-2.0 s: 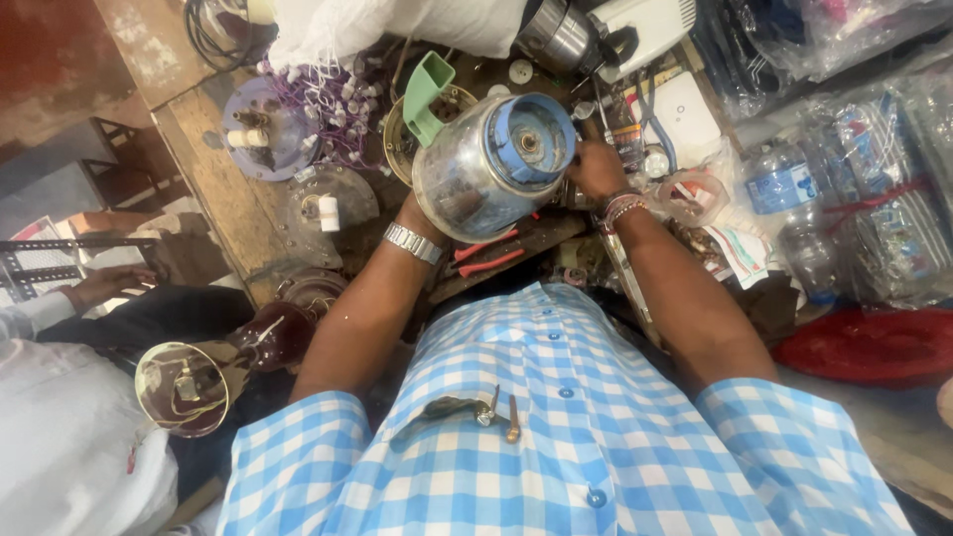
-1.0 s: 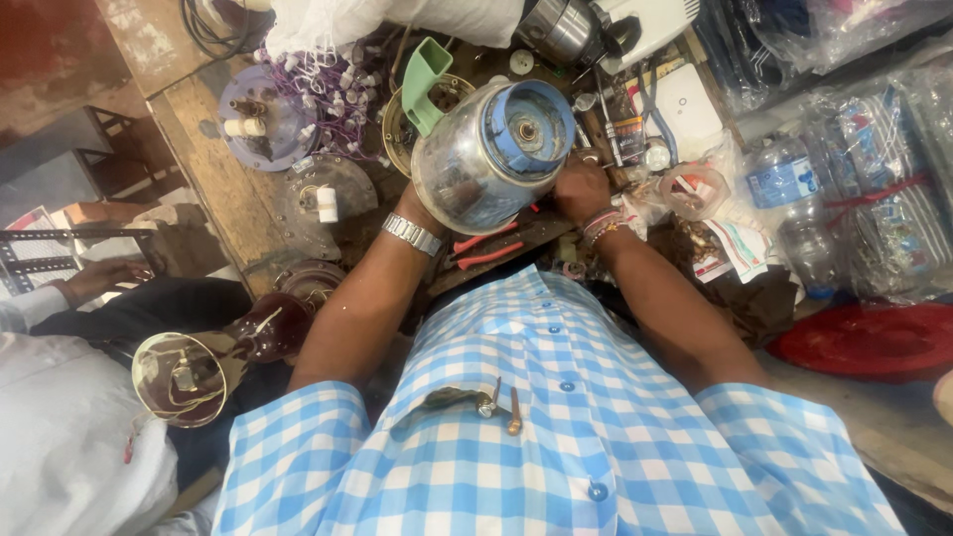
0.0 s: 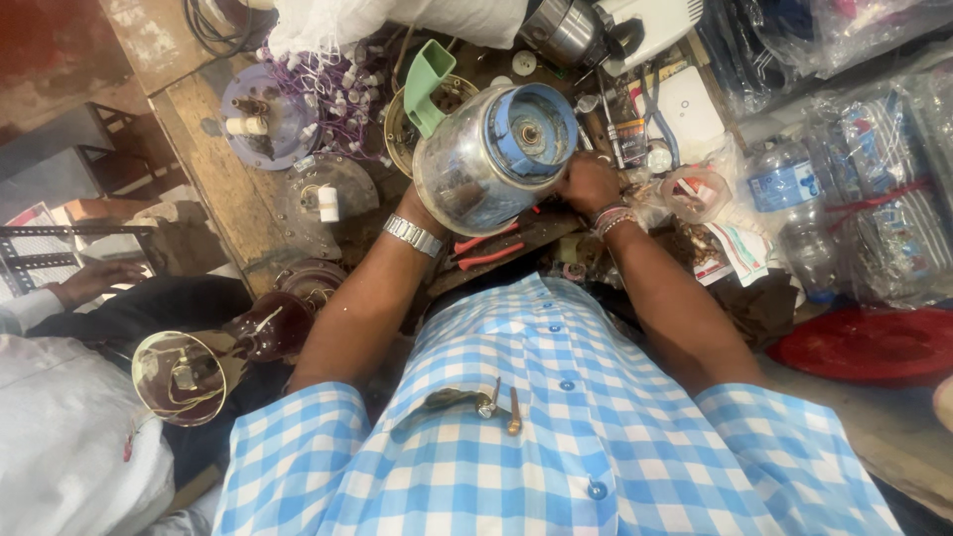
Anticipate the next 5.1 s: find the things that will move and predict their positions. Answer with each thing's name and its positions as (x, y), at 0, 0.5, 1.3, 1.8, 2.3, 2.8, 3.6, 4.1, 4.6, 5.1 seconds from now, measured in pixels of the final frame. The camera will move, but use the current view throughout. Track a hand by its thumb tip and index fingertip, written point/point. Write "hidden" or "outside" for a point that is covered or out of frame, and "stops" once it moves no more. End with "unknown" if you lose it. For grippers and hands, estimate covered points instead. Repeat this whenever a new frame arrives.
steel mixer jar with blue base and green handle: (493, 159) (492, 160) (495, 164) (491, 162) (490, 165) (490, 167) (471, 181) stops
left hand: (472, 186)/(473, 139) (473, 189)/(473, 139) (471, 178)/(475, 134) (472, 172)/(469, 139) (470, 184)/(471, 143) (473, 189)/(471, 145) (478, 198)/(504, 132) (468, 194)/(502, 130) (467, 195)/(503, 132) (461, 191)/(503, 121)
right hand: (548, 178)/(567, 175) (541, 182)/(550, 174) (569, 178)/(571, 171) (580, 170)/(574, 164) (574, 170)/(568, 167) (563, 168)/(569, 159) (574, 89)/(563, 80) (499, 152)/(491, 137) (512, 166)/(492, 149) (558, 98)/(530, 87)

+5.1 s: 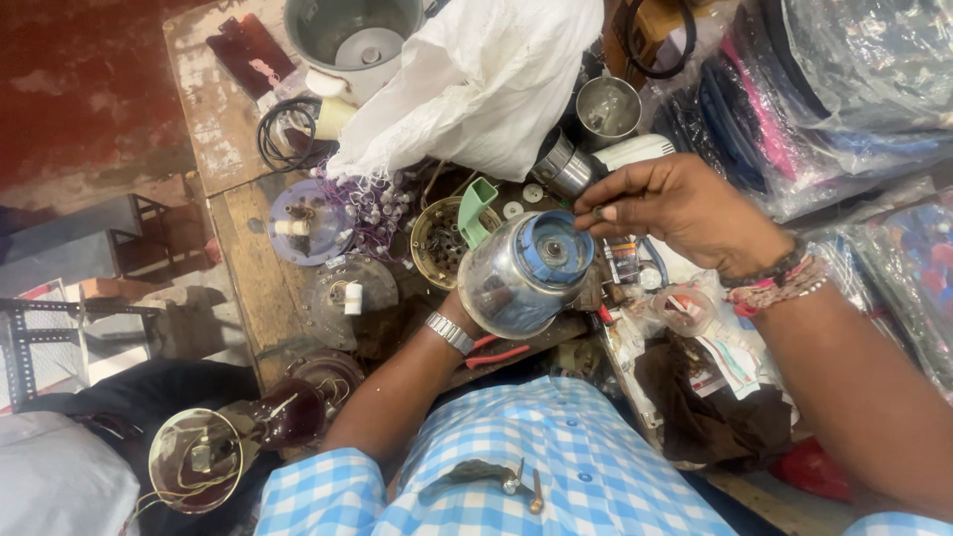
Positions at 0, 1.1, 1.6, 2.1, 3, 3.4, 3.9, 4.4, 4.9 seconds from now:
left hand: (523, 279)/(553, 224) (518, 284)/(551, 222) (536, 273)/(559, 232) (526, 250)/(553, 225) (517, 254)/(536, 223) (512, 260)/(526, 227) (530, 257)/(551, 224) (541, 265)/(560, 225) (541, 277)/(556, 234)
right hand: (612, 213)/(586, 203) (575, 254)/(566, 240) (593, 234)/(586, 214) (595, 252)/(590, 248) (566, 285)/(571, 279) (565, 280)/(565, 277) (567, 277)/(570, 271) (624, 210)/(622, 199) (573, 258)/(564, 242)

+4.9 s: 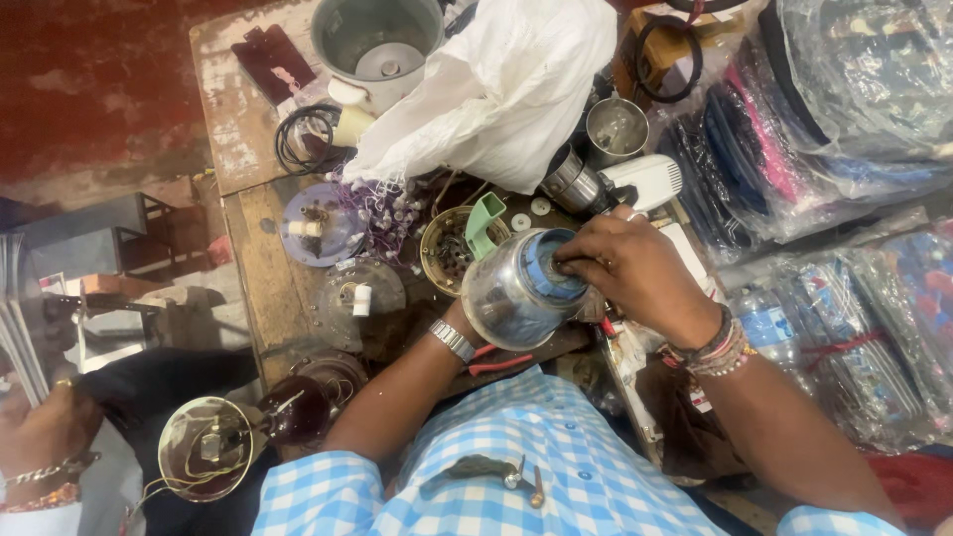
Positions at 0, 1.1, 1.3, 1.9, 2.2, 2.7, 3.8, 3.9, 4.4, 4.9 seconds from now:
white plastic coupler: (657, 285) (657, 285) (657, 285) (657, 285) (657, 285) (661, 285) (624, 232) (588, 250) (574, 256) (578, 254)
left hand: (541, 288)/(558, 246) (549, 274)/(575, 247) (544, 270)/(571, 244) (544, 267)/(568, 239) (546, 268)/(567, 237) (547, 271)/(568, 240) (548, 284)/(569, 244) (549, 282)/(567, 242) (547, 287)/(563, 243) (542, 294)/(560, 248)
right hand: (573, 269)/(565, 253) (615, 253)/(604, 233) (632, 235)/(634, 224) (598, 286)/(617, 285) (604, 287)/(615, 287) (670, 280)/(664, 273) (635, 257)/(623, 232) (598, 271)/(587, 247) (583, 277)/(594, 268) (603, 282)/(567, 287)

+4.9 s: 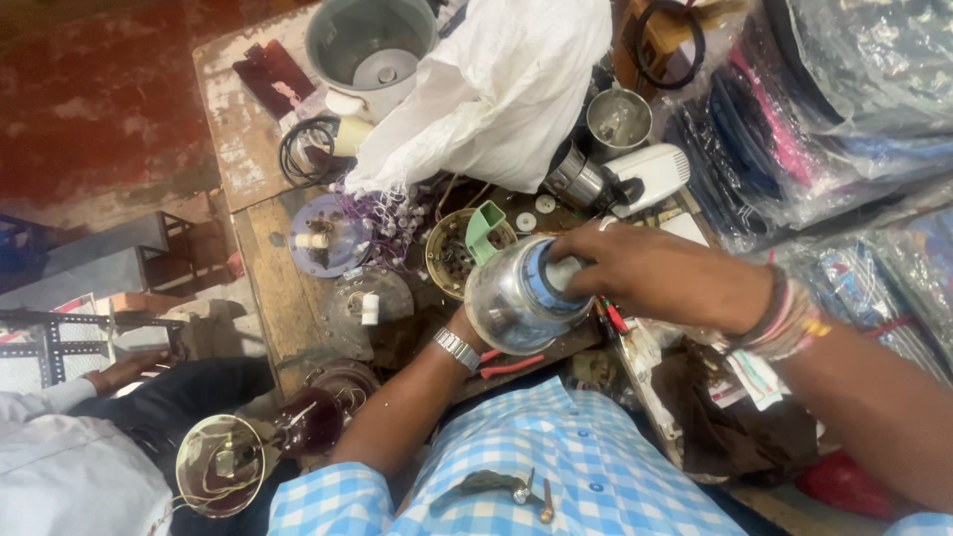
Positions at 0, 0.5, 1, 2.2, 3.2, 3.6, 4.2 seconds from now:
steel mixer jar with blue base and green handle: (527, 293) (530, 289) (532, 293) (543, 292) (537, 296) (541, 298) (555, 309)
white plastic coupler: (563, 274) (565, 267) (567, 270) (600, 268) (585, 269) (595, 276) (609, 280)
left hand: (544, 301)/(561, 251) (549, 302)/(565, 249) (546, 289)/(566, 244) (560, 289)/(586, 251) (530, 247)/(579, 246) (576, 306)/(589, 250) (555, 274)/(598, 260)
right hand: (603, 288)/(566, 295) (627, 241)/(584, 206) (578, 291)/(582, 259) (603, 288)/(607, 260) (597, 289)/(593, 251) (601, 300)/(596, 260) (625, 305)/(602, 240)

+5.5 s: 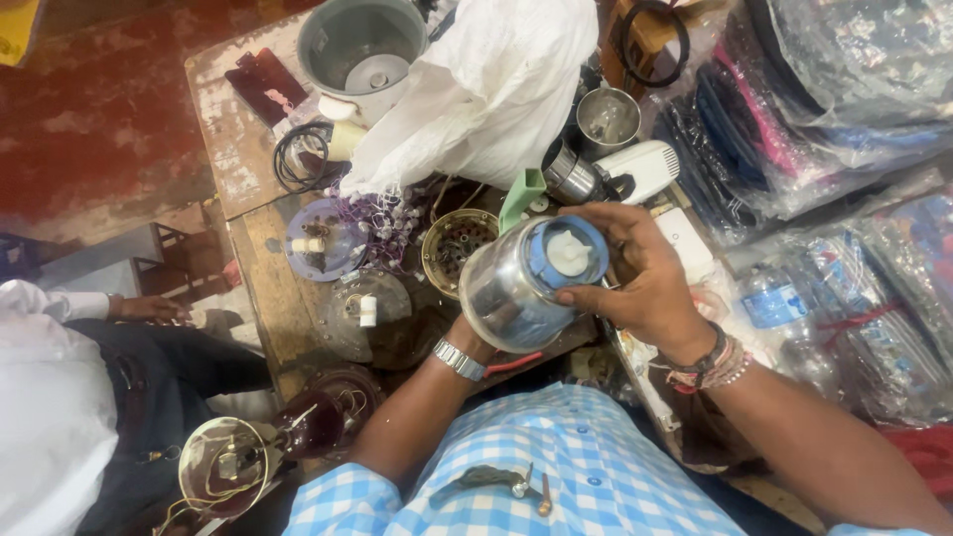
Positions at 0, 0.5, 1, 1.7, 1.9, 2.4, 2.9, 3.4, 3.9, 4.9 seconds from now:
steel mixer jar with blue base and green handle: (529, 283) (528, 282) (513, 290) (508, 282) (514, 285) (516, 284) (517, 286) (521, 282) (519, 290) (518, 290)
white plastic coupler: (567, 252) (567, 252) (552, 263) (545, 260) (535, 262) (542, 266) (566, 260) (611, 223) hidden hidden
left hand: (529, 299)/(555, 223) (539, 253)/(566, 229) (545, 308)/(552, 243) (512, 247)/(540, 229) (506, 235)/(545, 235) (542, 292)/(546, 240) (550, 299)/(555, 242) (515, 234)/(554, 236) (523, 259)/(550, 245) (539, 280)/(554, 246)
right hand: (564, 301)/(585, 205) (562, 298)/(578, 210) (575, 288)/(554, 246) (561, 275)/(562, 253) (577, 310)/(530, 247) (569, 304)/(550, 239) (561, 279)/(556, 249) (571, 246)/(559, 242) (566, 272)/(556, 262) (558, 275)/(544, 258)

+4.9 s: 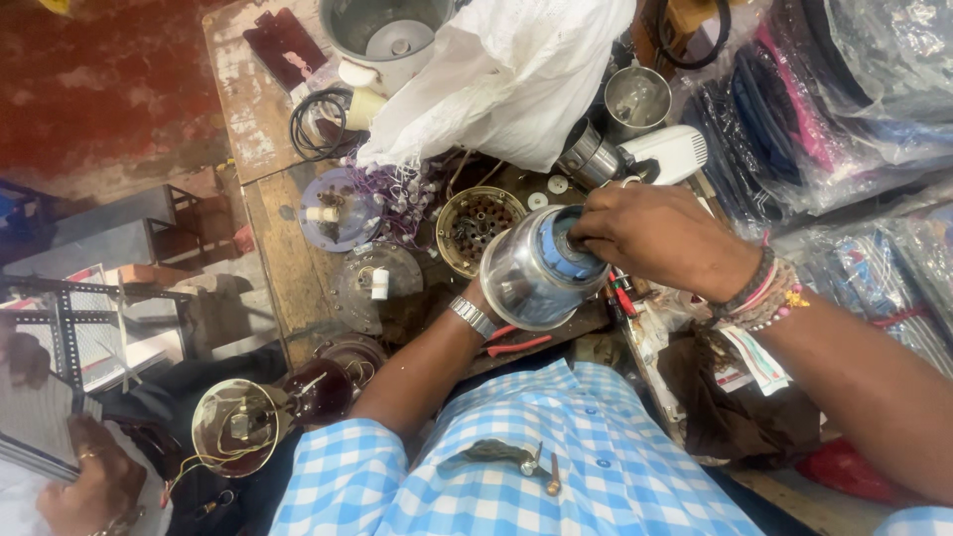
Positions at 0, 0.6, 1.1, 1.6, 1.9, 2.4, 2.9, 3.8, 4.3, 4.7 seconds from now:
steel mixer jar with blue base and green handle: (542, 266) (542, 263) (542, 244) (546, 249) (546, 252) (544, 255) (542, 254) (547, 256) (542, 250) (560, 242)
white plastic coupler: hidden (680, 183) (592, 328) (559, 316) stops
left hand: (566, 257)/(583, 224) (553, 228)/(584, 219) (527, 223)/(545, 204) (554, 242)/(569, 214) (556, 243)/(565, 209) (564, 243)/(579, 214) (543, 221)/(570, 207) (549, 221)/(574, 207) (550, 231)/(558, 198) (592, 271)/(588, 205)
right hand: (591, 250)/(576, 232) (644, 210)/(631, 176) (588, 330)/(582, 318) (575, 318)/(575, 304) (596, 289)/(608, 278) (574, 294)/(576, 277) (640, 280)/(648, 264) (618, 285)/(615, 275) (605, 289)/(603, 287) (712, 231)/(714, 227)

